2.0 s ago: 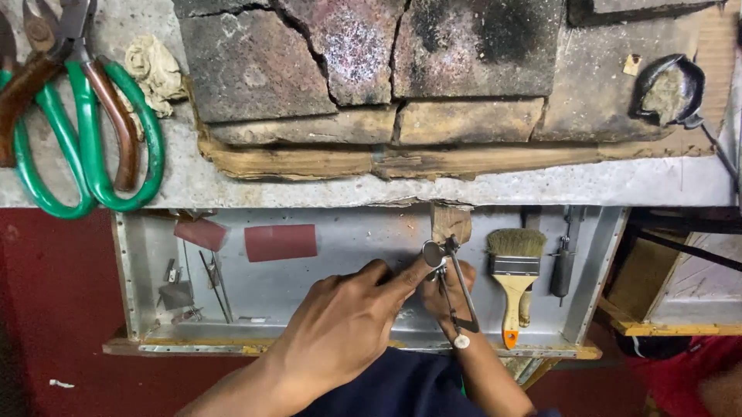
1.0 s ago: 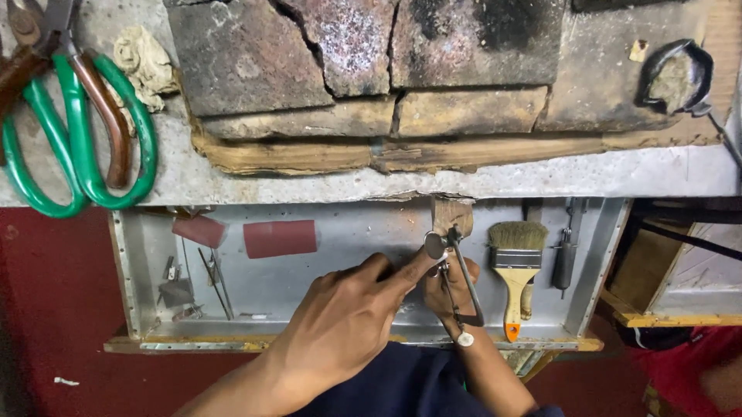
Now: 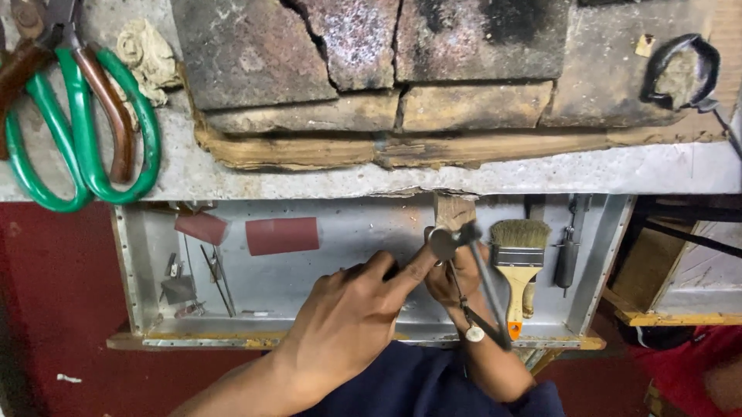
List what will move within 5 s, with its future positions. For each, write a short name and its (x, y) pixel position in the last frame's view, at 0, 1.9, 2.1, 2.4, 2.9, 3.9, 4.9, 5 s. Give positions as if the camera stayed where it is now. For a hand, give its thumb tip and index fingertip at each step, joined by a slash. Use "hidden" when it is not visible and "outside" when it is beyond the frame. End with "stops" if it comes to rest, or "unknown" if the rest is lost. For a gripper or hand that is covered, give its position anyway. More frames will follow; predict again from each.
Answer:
jeweler's saw with metal frame: (481, 284) (469, 272) (457, 277) (461, 279) (466, 275) (462, 275) (455, 276) (456, 277)
right hand: (435, 261)/(434, 256) (442, 252)/(439, 259) (432, 256)/(434, 262) (433, 245)/(437, 264) (427, 252)/(434, 239) (433, 252)/(434, 261) (433, 259)/(436, 265) (432, 267)/(432, 246)

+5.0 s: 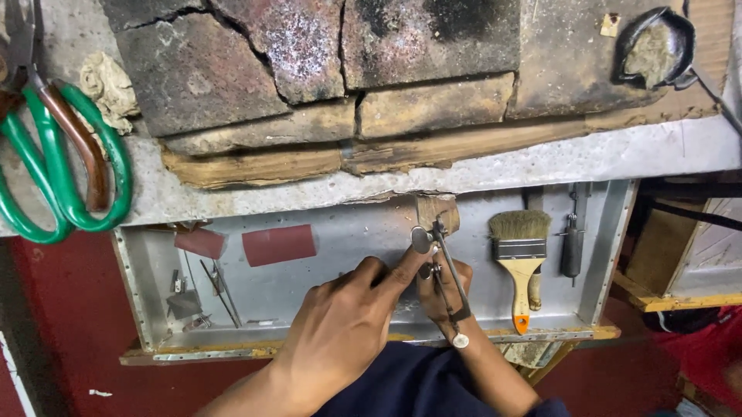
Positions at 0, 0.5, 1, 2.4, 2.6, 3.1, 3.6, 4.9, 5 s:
jeweler's saw with metal frame: (452, 275) (452, 275) (449, 272) (455, 268) (448, 266) (443, 267) (443, 269) (437, 267) (442, 274)
right hand: (427, 266)/(426, 245) (427, 260)/(428, 253) (431, 253)/(430, 268) (426, 257)/(427, 245) (426, 249)/(432, 259) (424, 254)/(421, 252) (425, 257)/(426, 268) (424, 249)/(426, 257) (425, 262)/(421, 261)

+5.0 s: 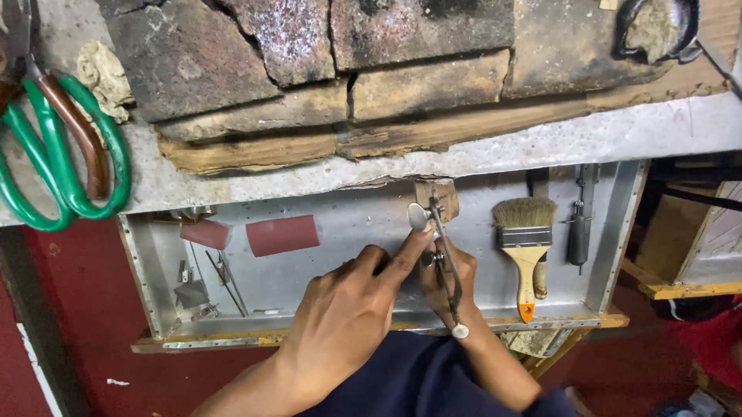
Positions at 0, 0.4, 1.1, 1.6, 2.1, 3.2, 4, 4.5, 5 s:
jeweler's saw with metal frame: (446, 262) (443, 258) (447, 251) (447, 247) (441, 249) (437, 261) (430, 263) (434, 259) (434, 256)
right hand: (429, 250)/(426, 249) (428, 240)/(425, 241) (431, 239)/(429, 234) (432, 235)/(436, 252) (428, 229)/(432, 245) (435, 248)/(427, 242) (431, 236)/(436, 245) (431, 238)/(434, 243) (430, 238)/(429, 245)

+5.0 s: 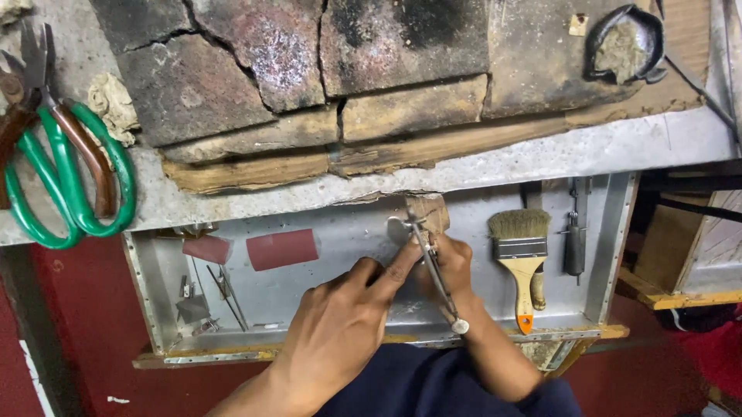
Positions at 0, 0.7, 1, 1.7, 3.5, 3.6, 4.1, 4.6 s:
jeweler's saw with metal frame: (431, 268) (443, 266) (444, 272) (442, 263) (447, 268) (451, 275) stops

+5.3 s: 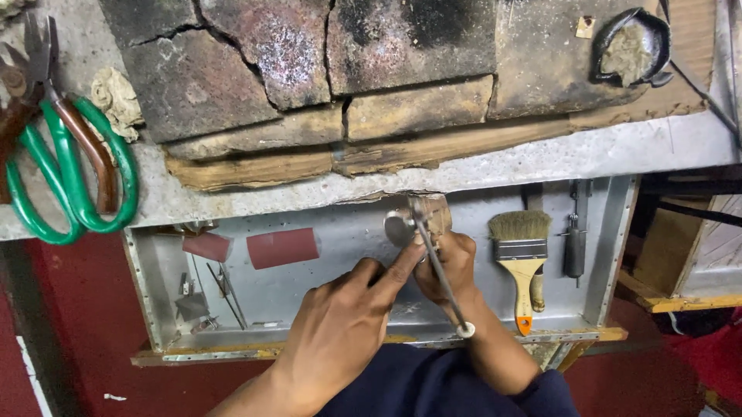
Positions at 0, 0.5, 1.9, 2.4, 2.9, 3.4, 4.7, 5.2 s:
jeweler's saw with metal frame: (437, 269) (433, 270) (430, 262) (429, 268) (425, 271) (427, 269) (459, 252) (461, 279)
right hand: (429, 241)/(430, 261) (429, 244)/(432, 260) (424, 242)/(429, 257) (428, 248)/(433, 260) (411, 256)/(429, 256) (419, 254)/(428, 258) (421, 237)/(412, 232) (429, 239)/(421, 246)

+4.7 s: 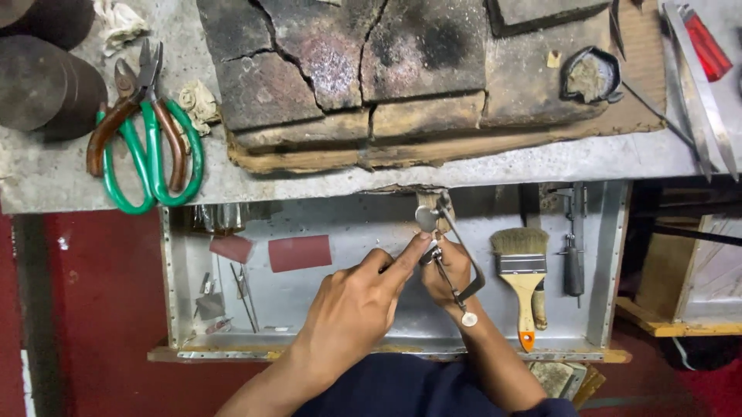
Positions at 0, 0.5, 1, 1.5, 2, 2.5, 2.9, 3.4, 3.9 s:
jeweler's saw with metal frame: (463, 258) (466, 289) (445, 274) (442, 279) (441, 276) (439, 276) (441, 273) (454, 281) (458, 277)
left hand: (391, 285)/(424, 236) (395, 285)/(420, 238) (383, 291)/(421, 242) (387, 290)/(424, 238) (387, 290)/(422, 238) (382, 298)/(422, 241) (393, 291)/(422, 240) (386, 284)/(422, 243) (385, 291)/(426, 241)
right hand: (428, 243)/(419, 240) (435, 251)/(428, 258) (434, 253)/(435, 268) (429, 254)/(434, 265) (434, 251)/(436, 262) (428, 253)/(432, 268) (430, 249)/(436, 266) (437, 269)/(434, 265) (436, 259)/(441, 268)

